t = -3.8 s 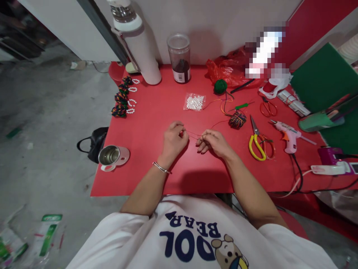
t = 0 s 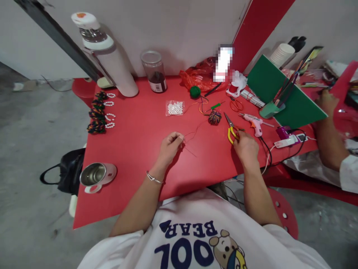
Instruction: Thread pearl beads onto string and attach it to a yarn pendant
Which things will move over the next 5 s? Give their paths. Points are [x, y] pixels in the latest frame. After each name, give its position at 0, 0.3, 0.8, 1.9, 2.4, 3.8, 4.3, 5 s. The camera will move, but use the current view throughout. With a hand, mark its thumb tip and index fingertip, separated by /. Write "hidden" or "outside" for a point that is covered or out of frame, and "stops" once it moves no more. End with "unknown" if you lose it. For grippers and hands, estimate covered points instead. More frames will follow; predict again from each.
red thread with needle: [189, 137] [187, 138] [185, 141] [186, 140] [183, 130] [188, 131] [190, 130] [179, 132]
yellow and red handled scissors: [233, 132] [233, 137] [215, 158] [223, 141] stops
left hand: [186, 136]/[182, 141] [185, 135]/[181, 141] [183, 134]/[179, 140] [186, 132]/[180, 140] [182, 132]/[180, 135] [182, 130]/[184, 137] [188, 137]/[185, 141] [176, 131]/[178, 133]
right hand: [238, 139]/[237, 135] [235, 142]/[240, 133] [213, 148]/[203, 157] [191, 140]/[188, 135] [183, 119]/[186, 122] [194, 114]/[197, 119] [197, 112]/[200, 117] [178, 132]/[180, 134]

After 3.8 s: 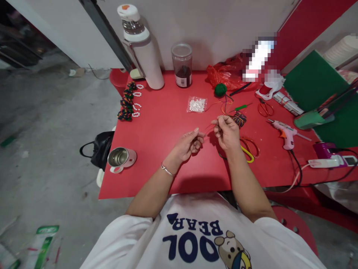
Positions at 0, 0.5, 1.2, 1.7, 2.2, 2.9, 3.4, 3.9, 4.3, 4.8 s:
red thread with needle: [209, 131] [211, 130] [198, 131] [203, 136] [206, 132] [206, 131] [208, 131] stops
left hand: [203, 130]/[203, 136] [207, 137]/[203, 141] [195, 129]/[198, 131] [201, 139]/[199, 141] [206, 140]/[198, 140] [206, 138]/[197, 140] [209, 142]/[204, 142] [209, 141]/[199, 141] [209, 140]/[199, 141] [207, 139]/[198, 135]
right hand: [218, 115]/[219, 119] [222, 112]/[223, 118] [199, 131]/[200, 133] [204, 126]/[205, 128] [207, 123]/[209, 125] [209, 121]/[211, 124] [212, 119]/[213, 122] [211, 119]/[213, 122] [215, 116]/[217, 121] [219, 115]/[221, 119]

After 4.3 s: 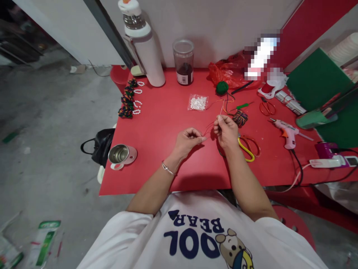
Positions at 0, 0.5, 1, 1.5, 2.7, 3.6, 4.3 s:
red thread with needle: [210, 128] [211, 128] [212, 128] [214, 128] [218, 123] [216, 130] [208, 127]
left hand: [209, 138]/[199, 138] [207, 137]/[198, 133] [205, 137]/[204, 139] [197, 135]/[197, 136] [188, 130]/[189, 132] [214, 139]/[209, 141] [199, 128]/[193, 132]
right hand: [216, 114]/[218, 119] [220, 113]/[222, 118] [223, 111]/[225, 116] [224, 112]/[225, 117] [234, 109]/[236, 117] [225, 109]/[227, 115] [213, 114]/[216, 120]

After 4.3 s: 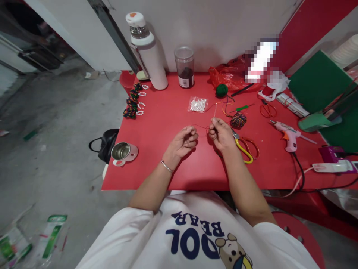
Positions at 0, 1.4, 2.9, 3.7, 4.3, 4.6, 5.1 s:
yarn pendant with pearl loop: [131, 114] [131, 114] [131, 114] [131, 114] [131, 114] [131, 114] [132, 104]
left hand: [196, 128]/[191, 132] [201, 134]/[197, 135] [206, 142]/[197, 140] [206, 140]/[196, 140] [201, 137]/[203, 138] [192, 130]/[194, 129] [151, 107]/[138, 103]
right hand: [210, 115]/[214, 121] [211, 116]/[214, 121] [211, 115]/[215, 120] [220, 111]/[223, 117] [217, 113]/[220, 118] [217, 113]/[220, 118] [210, 118]/[213, 122]

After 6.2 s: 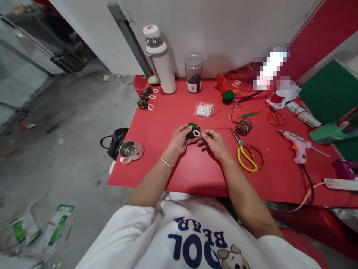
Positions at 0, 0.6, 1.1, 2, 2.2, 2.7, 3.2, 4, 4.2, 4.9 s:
red thread with needle: [208, 137] [208, 137] [209, 135] [200, 139] stops
yarn pendant with pearl loop: [194, 131] [197, 132] [193, 127] [189, 124] stops
left hand: [193, 125]/[192, 126] [199, 138]/[202, 131] [196, 131]/[195, 127] [194, 131]/[188, 121] [195, 132]/[188, 121] [196, 132]/[190, 122] [195, 131]/[190, 122] [194, 130]/[190, 122] [194, 130]/[188, 120] [196, 131]/[192, 122]
right hand: [198, 132]/[201, 136] [205, 130]/[209, 133] [213, 129]/[215, 131] [199, 140]/[203, 143] stops

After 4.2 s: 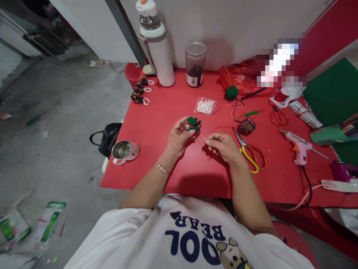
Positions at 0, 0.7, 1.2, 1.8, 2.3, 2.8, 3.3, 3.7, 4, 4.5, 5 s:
right hand: [204, 141]/[207, 145] [204, 140]/[207, 144] [209, 133]/[206, 134] stops

